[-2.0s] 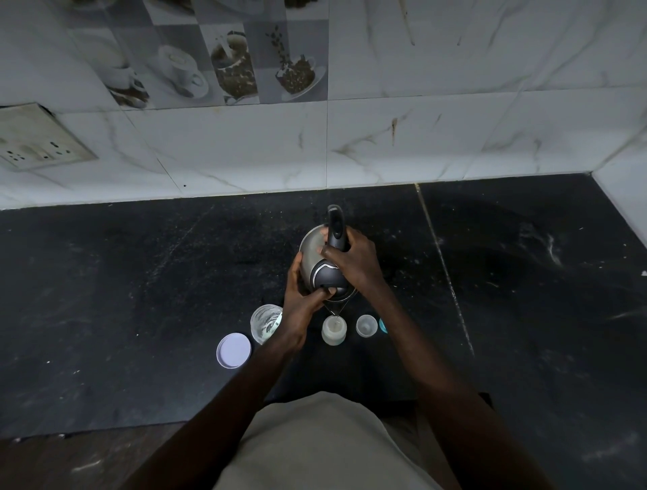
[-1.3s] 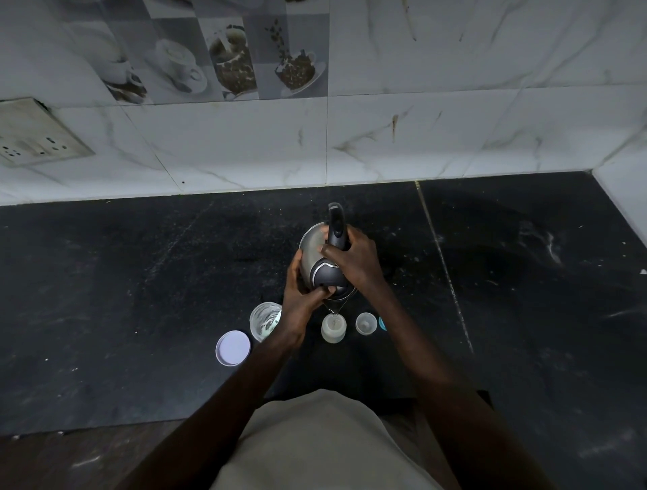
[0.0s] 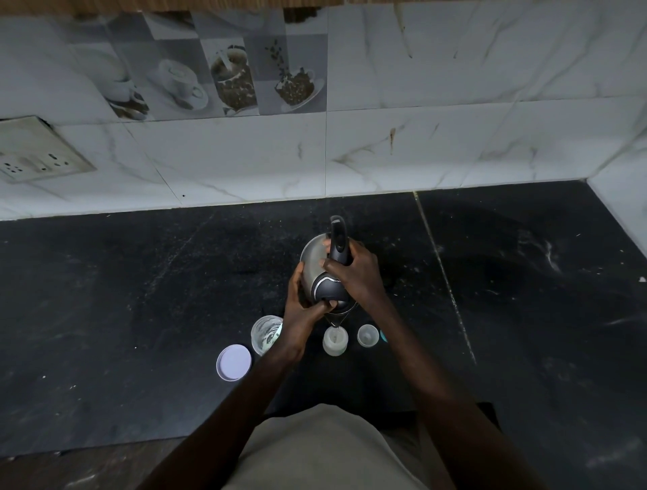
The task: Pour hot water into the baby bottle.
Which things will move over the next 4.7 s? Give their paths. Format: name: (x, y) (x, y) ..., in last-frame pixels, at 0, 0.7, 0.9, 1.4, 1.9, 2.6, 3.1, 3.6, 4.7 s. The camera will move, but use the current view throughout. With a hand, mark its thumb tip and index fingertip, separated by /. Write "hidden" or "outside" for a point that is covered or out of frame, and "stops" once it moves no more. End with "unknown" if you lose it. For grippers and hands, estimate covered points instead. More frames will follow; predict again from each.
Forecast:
stainless steel electric kettle: (329, 275) (329, 273) (329, 271) (331, 266) (329, 251) (328, 252) (330, 252) (312, 247) (312, 247)
left hand: (340, 305)/(309, 266) (340, 302)/(310, 263) (340, 298)/(310, 261) (339, 280)/(313, 252) (329, 250)/(310, 243) (326, 232)/(318, 236) (327, 231)/(322, 235) (312, 226)/(310, 232) (305, 231)/(305, 238)
right hand: (324, 263)/(331, 246) (324, 260)/(330, 245) (323, 256)/(328, 242) (324, 238)/(325, 230) (310, 215)/(318, 222) (311, 207)/(314, 213) (315, 205)/(319, 211) (301, 202)/(305, 209) (375, 305)/(371, 295)

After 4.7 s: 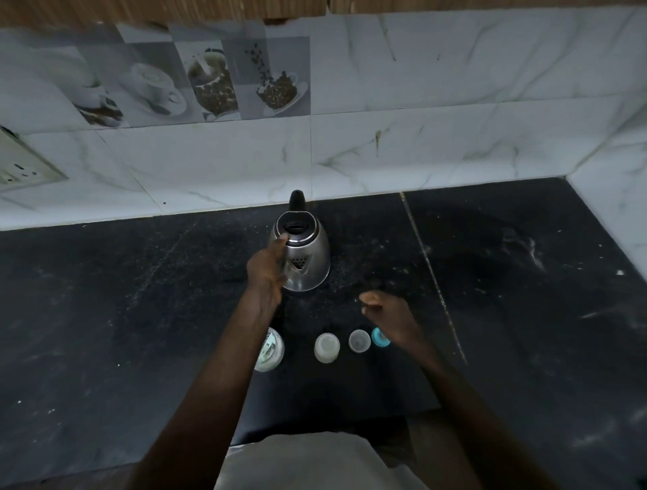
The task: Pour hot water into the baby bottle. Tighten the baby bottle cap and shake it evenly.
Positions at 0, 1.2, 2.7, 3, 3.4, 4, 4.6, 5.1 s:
blue screw ring with nipple: (380, 337) (328, 345) stops
left hand: (291, 239)/(291, 246) (333, 361)/(323, 338) stops
right hand: (365, 310)/(360, 300) (339, 357)/(322, 336) (326, 356)/(322, 329) (328, 355)/(323, 332) (325, 355)/(324, 330) (321, 357)/(324, 328) (329, 359)/(315, 333) (332, 352)/(311, 334)

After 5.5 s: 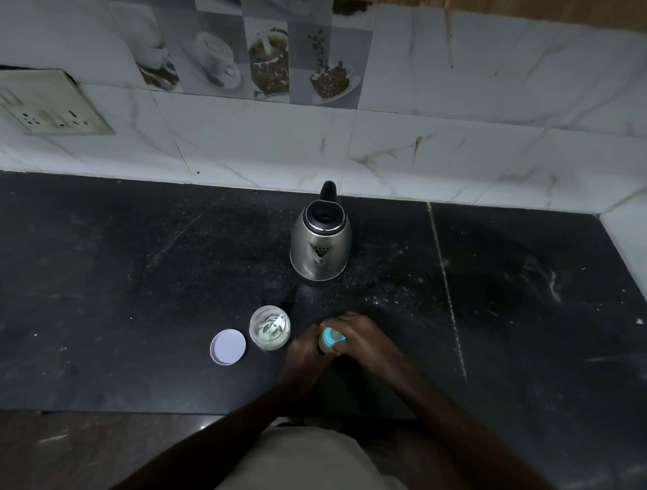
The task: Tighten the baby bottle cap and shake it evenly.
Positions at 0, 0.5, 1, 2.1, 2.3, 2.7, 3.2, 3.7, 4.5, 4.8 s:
clear plastic bottle cap: hidden hidden hidden hidden (369, 336) (369, 336) (364, 342) (344, 333) stops
right hand: (335, 347)/(324, 326) (339, 342)/(314, 325) (340, 340)/(328, 335) (335, 336)/(335, 314) (338, 337)/(335, 312) (360, 339)/(359, 301) (363, 348)/(359, 323) (341, 345)/(339, 316) (337, 340)/(330, 317) (325, 347)/(344, 323)

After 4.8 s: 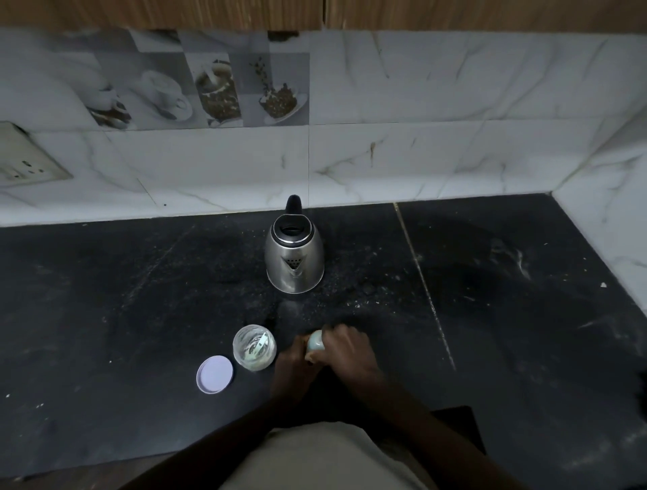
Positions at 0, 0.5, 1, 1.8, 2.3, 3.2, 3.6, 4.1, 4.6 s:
translucent baby bottle: (312, 350) (312, 353) (312, 354) (319, 351) (332, 340) (313, 334) (316, 315) (311, 330) (324, 295)
blue screw ring with nipple: hidden hidden hidden hidden (341, 316) (328, 307) (329, 290) (326, 301) (353, 272)
clear plastic bottle cap: (316, 339) (315, 341) (314, 344) (320, 340) (345, 303) (334, 290) (335, 268) (332, 287) (365, 264)
left hand: (325, 355)/(312, 341) (326, 357)/(316, 349) (321, 355)/(312, 348) (330, 351)/(317, 342) (345, 348)/(340, 314) (293, 287)/(321, 290) (286, 291)/(317, 293) (287, 290)/(316, 291) (281, 289)/(314, 290)
right hand: (309, 356)/(326, 329) (305, 347)/(329, 337) (311, 356)/(311, 327) (304, 350)/(326, 318) (325, 340)/(349, 281) (301, 342)/(339, 268) (309, 314)/(348, 244) (302, 332)/(327, 265) (318, 298)/(363, 238)

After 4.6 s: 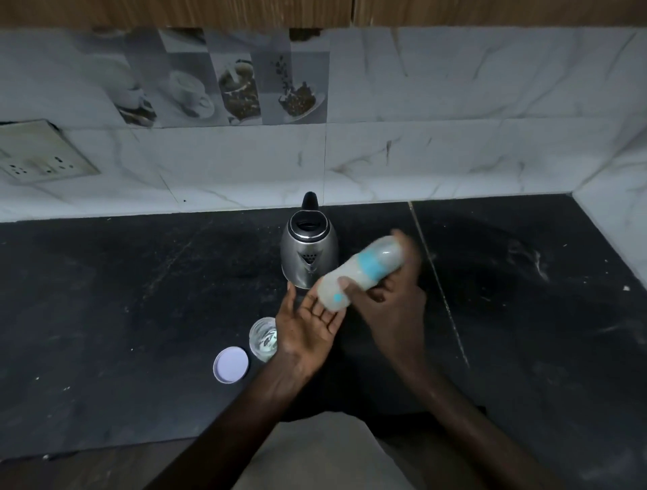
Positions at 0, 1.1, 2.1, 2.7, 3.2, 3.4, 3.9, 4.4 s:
translucent baby bottle: (342, 286) (319, 313) (314, 311) (378, 256) (326, 305) (328, 307) (383, 252) (325, 313)
blue screw ring with nipple: (371, 265) (335, 286) (331, 285) (419, 245) (347, 281) (348, 280) (422, 234) (347, 287)
clear plastic bottle cap: (387, 252) (344, 271) (340, 270) (442, 239) (358, 266) (360, 264) (445, 224) (360, 272)
left hand: (298, 281)/(330, 284) (293, 272)/(322, 273) (286, 268)/(318, 266) (296, 267)/(326, 266) (301, 265)/(331, 264) (303, 266)/(334, 263) (304, 265)/(332, 266) (302, 269)/(330, 268)
right hand: (336, 289)/(381, 231) (314, 319)/(343, 253) (312, 317)/(340, 250) (377, 259)/(445, 225) (319, 309)/(357, 248) (329, 307)/(356, 246) (390, 252)/(449, 213) (326, 316)/(358, 253)

